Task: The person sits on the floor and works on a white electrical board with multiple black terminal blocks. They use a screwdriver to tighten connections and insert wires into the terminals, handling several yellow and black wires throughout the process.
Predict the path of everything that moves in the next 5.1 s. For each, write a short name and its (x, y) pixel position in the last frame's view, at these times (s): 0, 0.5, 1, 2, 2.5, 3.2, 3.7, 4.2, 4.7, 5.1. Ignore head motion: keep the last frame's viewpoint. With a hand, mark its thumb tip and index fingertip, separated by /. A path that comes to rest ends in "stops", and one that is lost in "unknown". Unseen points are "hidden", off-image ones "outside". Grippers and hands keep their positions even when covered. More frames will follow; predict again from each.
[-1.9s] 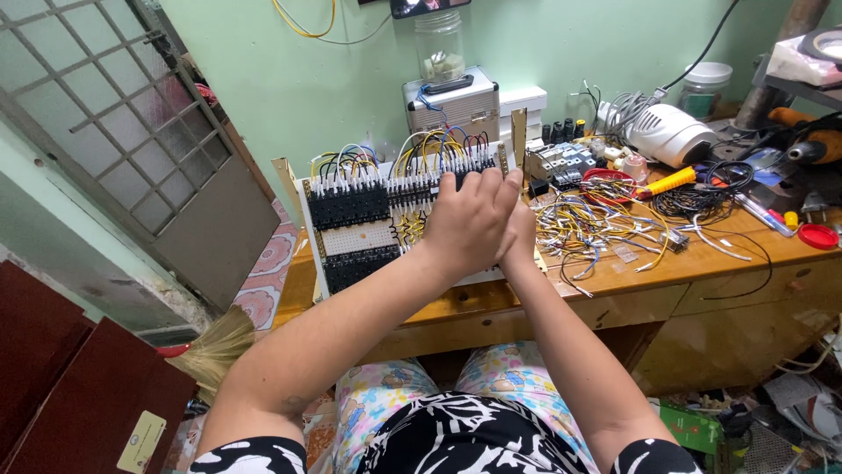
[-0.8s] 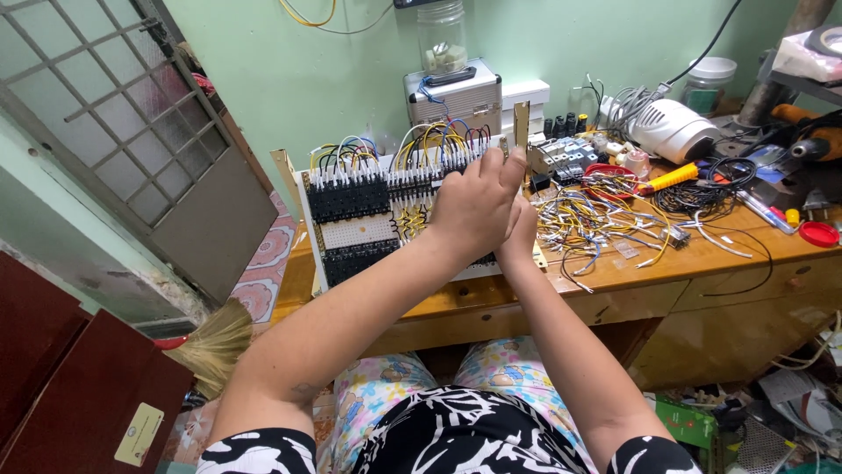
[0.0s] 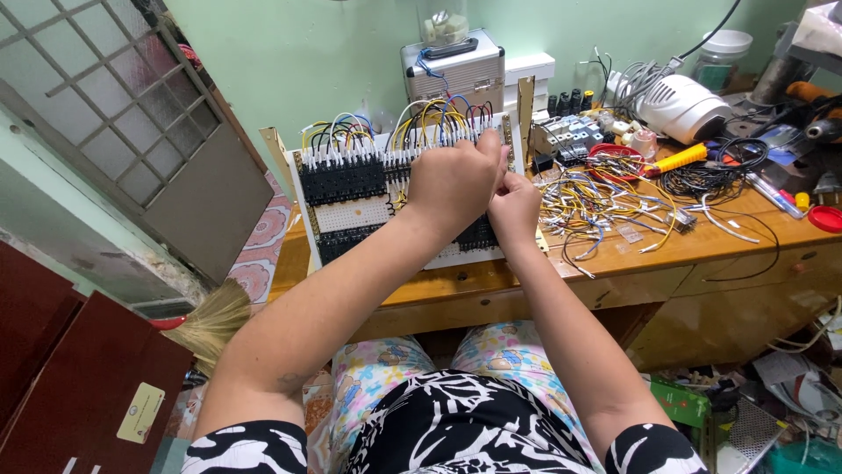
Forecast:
left hand: (497, 153)/(483, 155) (497, 160)/(485, 158) (504, 168)/(483, 152) (499, 168)/(481, 148) (495, 163)/(511, 124) (484, 168)/(523, 124) (490, 172)/(515, 142) (492, 176)/(514, 149) stops

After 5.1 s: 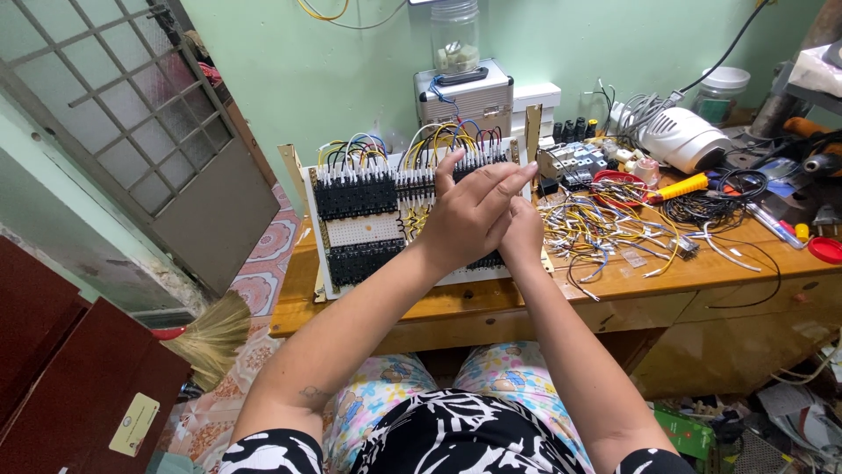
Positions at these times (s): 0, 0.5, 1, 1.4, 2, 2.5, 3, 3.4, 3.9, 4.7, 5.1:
blue and orange screwdriver: hidden hidden hidden hidden hidden (498, 202) (425, 313) (403, 377) (418, 378) (402, 376) (406, 376)
left hand: (514, 197)/(536, 172) (513, 197)/(533, 176) (513, 194)/(530, 175) (514, 198)/(533, 179) (514, 198)/(531, 184) (513, 220)/(529, 197) (405, 310)/(399, 278) (373, 377)/(379, 377) (417, 388)/(412, 377) (405, 370)/(418, 370) (410, 371)/(425, 369)
right hand: (490, 212)/(493, 212) (490, 207)/(494, 213) (489, 207)/(496, 216) (489, 206)/(496, 216) (490, 207)/(497, 220) (495, 210)/(496, 208) (491, 213)/(491, 204) (492, 266)/(484, 255) (413, 388)/(405, 379) (597, 243)/(591, 237) (593, 233)/(596, 228)

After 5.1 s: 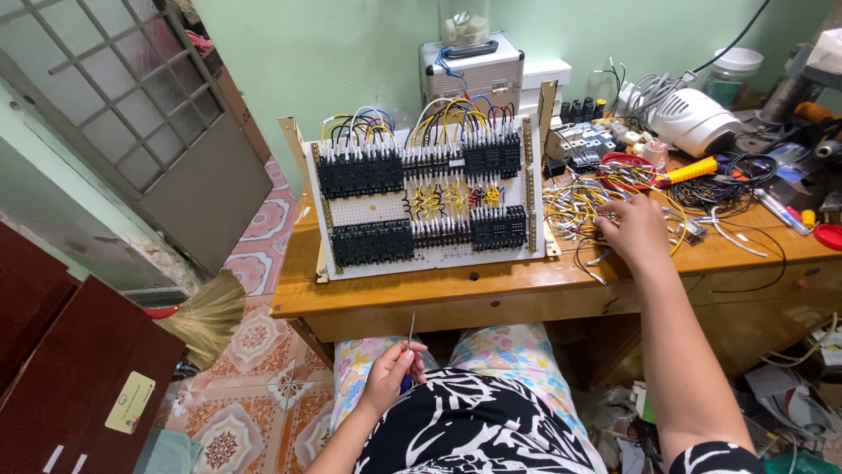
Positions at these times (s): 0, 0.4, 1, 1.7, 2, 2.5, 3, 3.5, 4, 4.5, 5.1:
blue and orange screwdriver: (407, 358) (411, 359) (414, 352) (433, 366) (435, 367) (449, 387) (459, 396) (456, 398) (464, 390) stops
short yellow wire with white ends: hidden hidden (623, 212) (473, 348) (462, 356) (475, 378) (482, 389) stops
left hand: (410, 353)/(426, 351) (415, 353)/(429, 342) (427, 340)/(435, 353) (446, 357)/(456, 362) (451, 352)/(449, 369) (470, 383)/(470, 388) (479, 396)/(467, 405) (483, 389)/(463, 404) (474, 368)/(479, 402) (481, 383)/(482, 379) (481, 372)/(486, 386)
right hand: (598, 216)/(600, 211) (582, 218)/(593, 205) (613, 193)/(609, 196) (481, 353)/(478, 353) (467, 357)/(466, 358) (480, 375)/(482, 381) (487, 386)/(489, 393) (488, 383)/(503, 390) (488, 393)/(490, 389) (493, 402)/(491, 395) (490, 399)/(499, 397)

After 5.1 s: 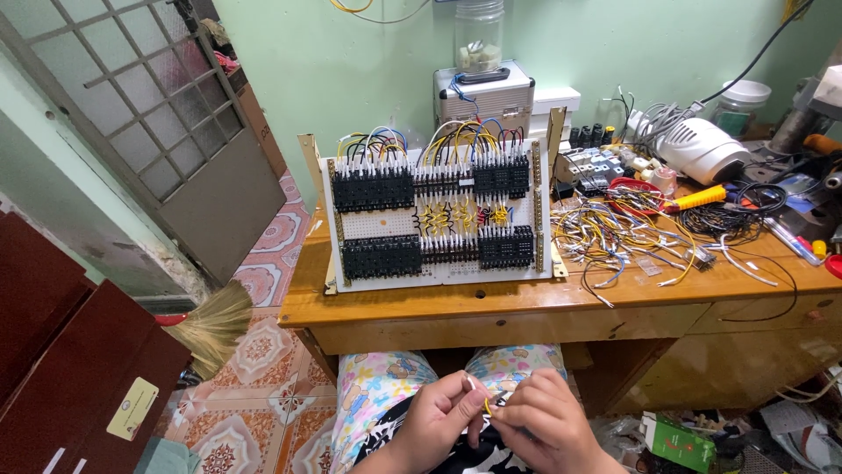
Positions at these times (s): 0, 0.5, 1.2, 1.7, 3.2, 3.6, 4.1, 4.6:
blue and orange screwdriver: (463, 408) (459, 411) (457, 411) (471, 433) (462, 417) (436, 390) (453, 378) (458, 368)
short yellow wire with white ends: (487, 406) (484, 404) (478, 414) (508, 428) (499, 399) (477, 391) (482, 386) (483, 386)
left hand: (483, 393)/(488, 407) (489, 413)/(487, 402) (473, 395)/(465, 418) (513, 447)/(498, 441) (496, 412)/(507, 384) (455, 384)/(465, 376) (459, 363)/(468, 381) (478, 356)/(473, 369)
right hand: (491, 420)/(501, 419) (495, 417)/(491, 410) (484, 427)/(483, 420) (505, 417)/(515, 420) (499, 402)/(509, 414) (493, 390)/(506, 422) (500, 396)/(511, 415) (489, 408)/(473, 398)

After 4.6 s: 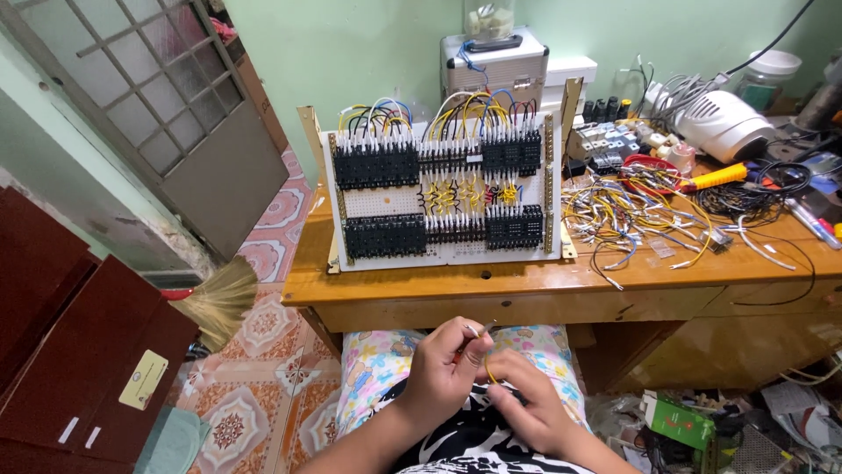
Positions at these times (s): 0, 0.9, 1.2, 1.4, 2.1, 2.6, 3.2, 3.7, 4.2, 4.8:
blue and orange screwdriver: (463, 350) (467, 360) (464, 358) (461, 365) (461, 371) (456, 358) (465, 375) (447, 347) (294, 250) (314, 244)
short yellow wire with white ends: (488, 369) (494, 345) (483, 350) (489, 359) (492, 391) (494, 398) (510, 400) (510, 326) (598, 262) (595, 246)
left hand: (483, 339)/(478, 352) (493, 346)/(495, 354) (480, 335)/(500, 347) (481, 346)/(494, 363) (486, 362)/(494, 357) (485, 368)/(503, 358) (498, 401)/(505, 365) (459, 358)/(464, 342) (289, 245)/(310, 246) (309, 236)/(327, 244)
right hand: (494, 390)/(477, 380) (481, 380)/(477, 375) (485, 375)/(477, 366) (494, 374)/(490, 369) (494, 407)/(489, 408) (497, 415)/(487, 410) (523, 423)/(509, 415) (490, 346)/(480, 333) (560, 255)/(556, 249) (561, 239)/(559, 234)

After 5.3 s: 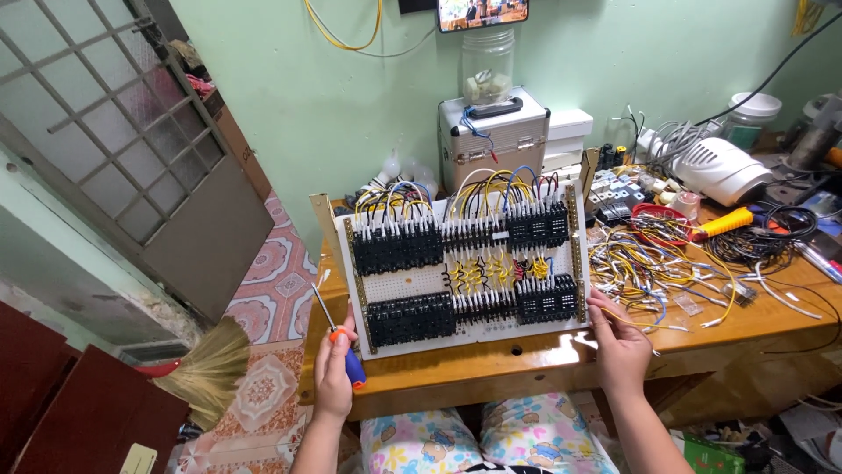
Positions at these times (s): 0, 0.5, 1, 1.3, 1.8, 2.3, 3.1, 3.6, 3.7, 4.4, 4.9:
blue and orange screwdriver: (338, 337) (337, 339) (340, 337) (343, 337) (345, 341) (341, 341) (343, 339) (322, 369) (327, 371) (336, 365) (351, 365)
short yellow wire with white ends: (625, 320) (625, 323) (626, 335) (627, 339) (424, 283) (370, 288) (363, 285) stops
left hand: (341, 337)/(357, 340) (337, 340)/(353, 343) (344, 337)/(356, 339) (348, 336)/(361, 337) (351, 340)/(359, 339) (347, 337)/(354, 334) (350, 338)/(355, 327) (329, 374)/(314, 348) (341, 379)/(296, 352) (334, 375)/(308, 371) (357, 376)/(338, 371)
right hand: (593, 310)/(587, 303) (592, 310)/(587, 303) (589, 311)/(589, 306) (578, 317)/(580, 308) (405, 311)/(402, 297) (371, 301)/(365, 294) stops

